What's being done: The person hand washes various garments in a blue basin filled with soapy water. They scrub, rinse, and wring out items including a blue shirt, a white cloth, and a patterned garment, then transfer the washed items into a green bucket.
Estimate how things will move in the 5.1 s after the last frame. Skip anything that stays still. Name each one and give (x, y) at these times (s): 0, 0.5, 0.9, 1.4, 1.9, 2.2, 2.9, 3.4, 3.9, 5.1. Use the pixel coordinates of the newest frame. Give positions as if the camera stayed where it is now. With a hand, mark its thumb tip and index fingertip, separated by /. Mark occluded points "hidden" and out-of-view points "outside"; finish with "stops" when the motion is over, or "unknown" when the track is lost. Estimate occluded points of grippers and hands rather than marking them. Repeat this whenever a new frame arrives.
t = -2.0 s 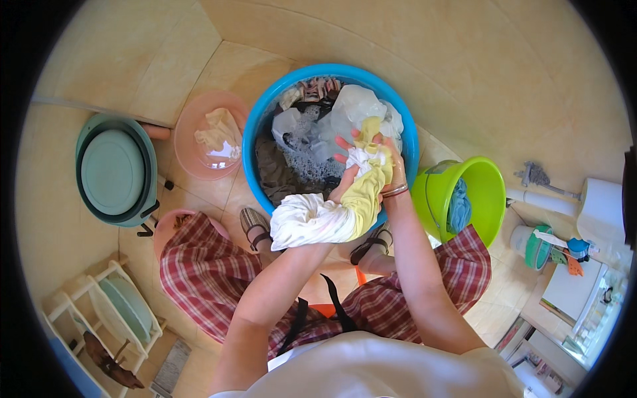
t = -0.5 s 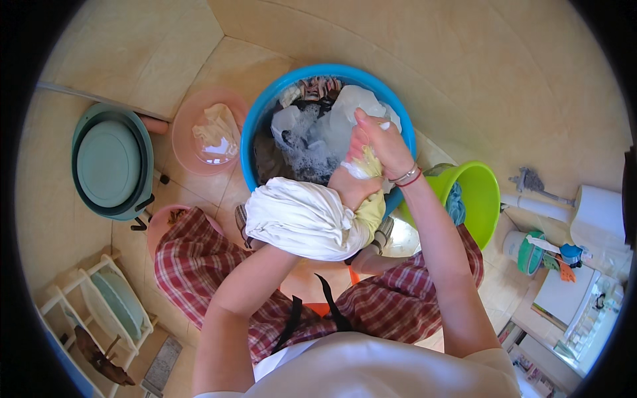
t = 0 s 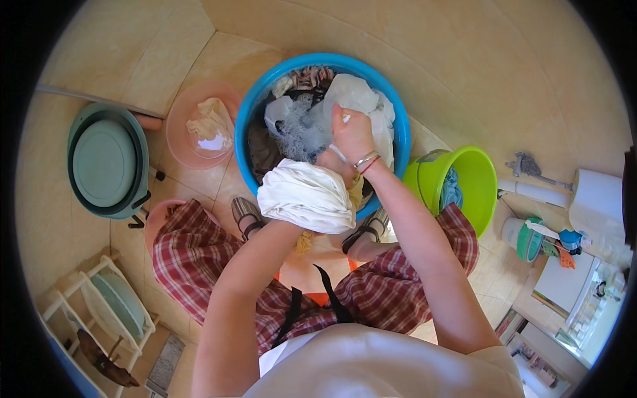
white and yellow garment: (312, 197) (293, 181) (302, 154) (358, 102) (500, 128) (510, 172) (453, 192) stops
blue plaid garment: (296, 125) (296, 125) (296, 125) (296, 125) (296, 125) (296, 125) (296, 125) (309, 126) (339, 96) (309, 123)
left hand: (355, 159)/(342, 142) (325, 143)/(308, 130) (303, 128)/(296, 126) (393, 126)/(377, 92) (513, 136)/(499, 115) (504, 178)/(504, 166) (328, 134)/(329, 119) (289, 125)/(284, 123) (320, 36)/(332, 45) (293, 115)/(298, 114)
right hand: (333, 107)/(333, 126) (348, 168)/(331, 143) (350, 173)/(354, 141) (400, 167)/(398, 134) (530, 173)/(528, 175) (539, 204)/(535, 212) (465, 161)/(463, 154) (321, 150)/(324, 125) (317, 136)/(324, 117) (311, 138)/(310, 130)

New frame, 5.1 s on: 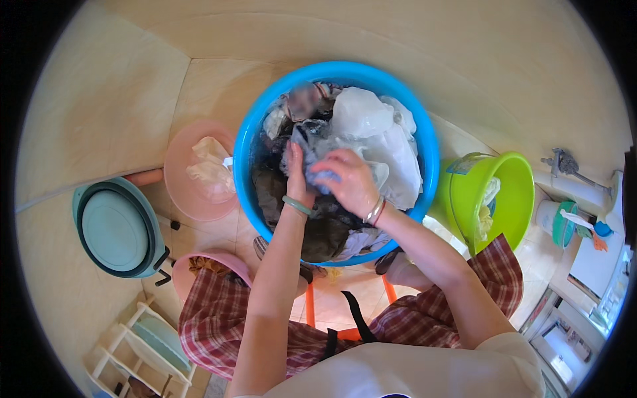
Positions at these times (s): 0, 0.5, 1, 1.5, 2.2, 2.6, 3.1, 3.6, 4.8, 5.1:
blue plaid garment: (318, 162) (343, 175) (328, 167) (319, 161) (332, 165) (333, 165) (325, 159) (336, 178) (314, 163) (328, 156)
left hand: (299, 148)/(306, 140) (323, 157)/(325, 141) (299, 156)/(302, 154) (309, 151)/(309, 149) (305, 149)/(323, 149) (312, 156)/(300, 150) (328, 166)/(309, 149) (310, 147)/(327, 144) (315, 160)/(305, 156) (311, 141)/(331, 143)
right hand: (325, 178)/(321, 170) (290, 217)/(296, 206) (344, 141)/(349, 145) (334, 158)/(335, 146) (291, 208)/(294, 200) (353, 144)/(357, 142) (339, 159)/(342, 151) (307, 241)/(284, 233) (342, 156)/(343, 152) (326, 196)/(320, 193)

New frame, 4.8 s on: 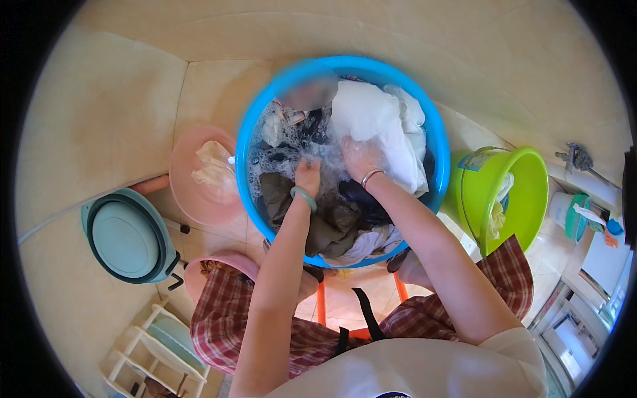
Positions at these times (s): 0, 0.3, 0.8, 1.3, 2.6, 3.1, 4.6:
blue plaid garment: (328, 159) (338, 155) (356, 165) (360, 168) (337, 185) (342, 152) (371, 175)
left hand: (330, 155)/(320, 150) (323, 138)/(345, 140) (332, 132)/(355, 138) (325, 152)/(329, 145) (317, 191)/(314, 164) (344, 166)/(338, 151) (330, 100)/(316, 95)
right hand: (357, 151)/(358, 147) (338, 196)/(332, 193) (307, 221)/(322, 218) (392, 147)/(391, 147) (398, 189)/(398, 186) (369, 175)/(365, 164) (448, 122)/(456, 86)

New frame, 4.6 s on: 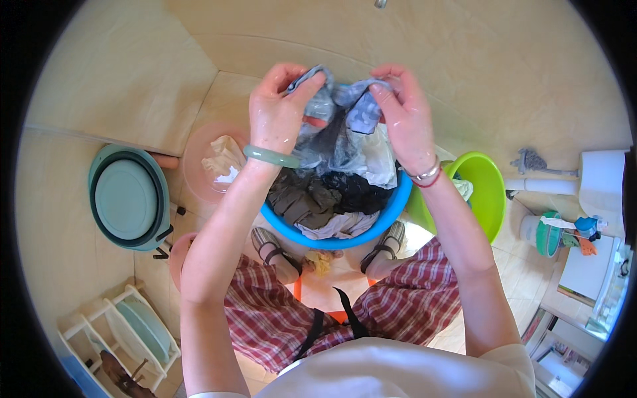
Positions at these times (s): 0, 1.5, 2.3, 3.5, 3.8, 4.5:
blue plaid garment: (336, 116) (356, 158) (354, 170) (356, 182) (355, 169) (355, 166)
left hand: (321, 76)/(314, 78) (331, 183)/(342, 176) (327, 178)/(353, 162) (335, 184)/(363, 179) (331, 180)/(363, 169) (366, 192)/(340, 167)
right hand: (372, 89)/(377, 76) (398, 101)/(396, 91) (350, 164)/(339, 155) (404, 127)/(373, 111) (410, 127)/(373, 115) (344, 128)/(343, 134)

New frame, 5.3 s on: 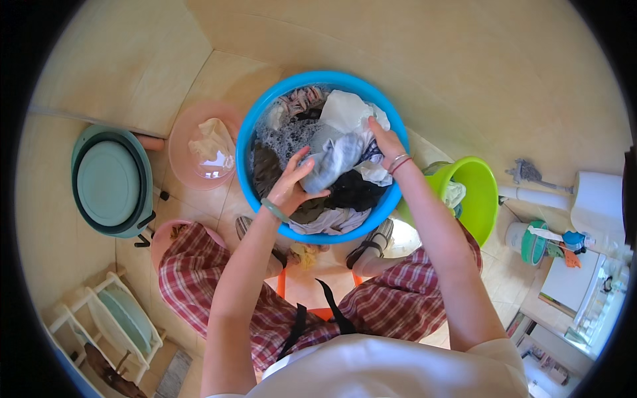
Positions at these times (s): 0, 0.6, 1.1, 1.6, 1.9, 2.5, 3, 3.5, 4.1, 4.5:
blue plaid garment: (337, 159) (438, 170) (461, 187) (453, 196) stops
white garment: (349, 115) (349, 115) (349, 115) (349, 115) (348, 125) (344, 140) (353, 119) (333, 131) (322, 132) (321, 145)
left hand: (314, 159)/(312, 150) (409, 154)/(391, 131) (452, 207)/(446, 181) (387, 179)/(390, 167) (338, 132)/(339, 113) (322, 155)/(329, 145) (308, 120)/(332, 124) (317, 108)/(327, 89) (324, 159)/(324, 137) (315, 165)/(316, 159)
right hand: (369, 117)/(366, 133) (482, 141)/(466, 142) (482, 175)/(478, 173) (405, 152)/(406, 138) (340, 153)/(345, 134) (343, 146)/(343, 137) (367, 128)/(373, 122) (342, 183)/(353, 179) (329, 158)/(333, 131) (334, 154)/(334, 142)

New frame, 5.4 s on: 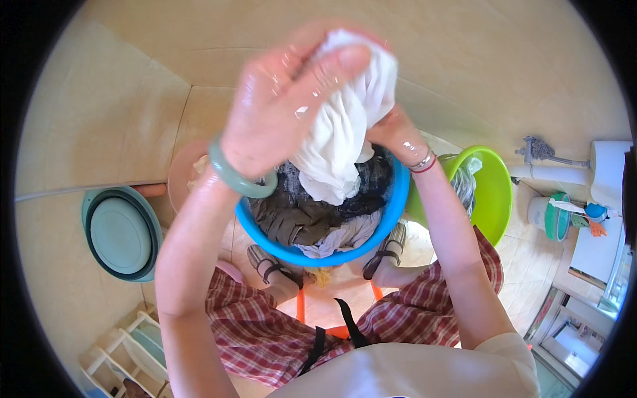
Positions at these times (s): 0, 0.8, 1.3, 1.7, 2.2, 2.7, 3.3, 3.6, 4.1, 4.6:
white garment: (341, 119) (329, 150) (323, 155) (320, 147) (353, 147) (381, 120) (322, 168) (335, 172) (326, 198) (340, 213)
left hand: (371, 71)/(381, 60) (320, 188)/(319, 166) (314, 179)/(310, 176) (307, 182)/(313, 156) (287, 160)/(291, 134) (295, 50)/(290, 24) (344, 191)/(326, 167) (333, 206)/(364, 200) (347, 183)/(367, 175) (339, 233)/(406, 197)
right hand: (360, 131)/(357, 93) (334, 183)/(329, 160) (329, 167)/(333, 157) (355, 155)/(342, 141) (430, 91)/(411, 61) (529, 36)/outside (333, 190)/(349, 147) (371, 169)/(379, 131) (408, 203)/(390, 187) (364, 159)/(318, 151)

